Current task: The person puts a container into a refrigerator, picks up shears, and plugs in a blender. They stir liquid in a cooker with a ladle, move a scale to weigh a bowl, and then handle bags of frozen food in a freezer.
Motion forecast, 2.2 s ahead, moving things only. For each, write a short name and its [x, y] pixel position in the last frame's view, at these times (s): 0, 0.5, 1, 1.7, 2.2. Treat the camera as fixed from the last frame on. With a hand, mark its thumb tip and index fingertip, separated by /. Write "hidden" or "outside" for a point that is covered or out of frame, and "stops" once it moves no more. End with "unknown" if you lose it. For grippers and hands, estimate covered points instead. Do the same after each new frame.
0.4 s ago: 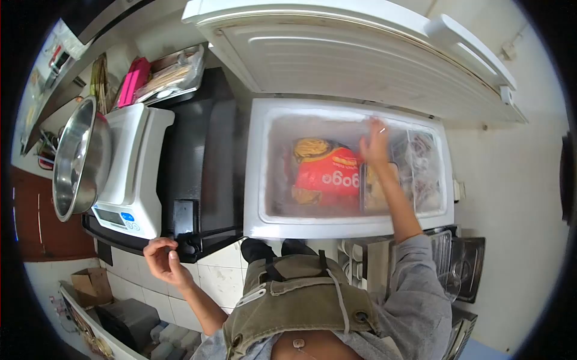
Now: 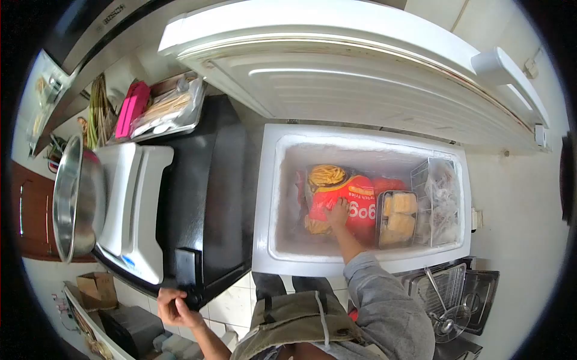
left hand: [177, 297]/[177, 294] [313, 231]/[313, 229] [332, 200]/[335, 191] [334, 207]/[334, 189] [336, 184]/[335, 183]
right hand: [328, 207]/[340, 197] [338, 202]/[339, 202] [331, 209]/[331, 208] [336, 223]/[338, 213] [339, 222]/[338, 221]

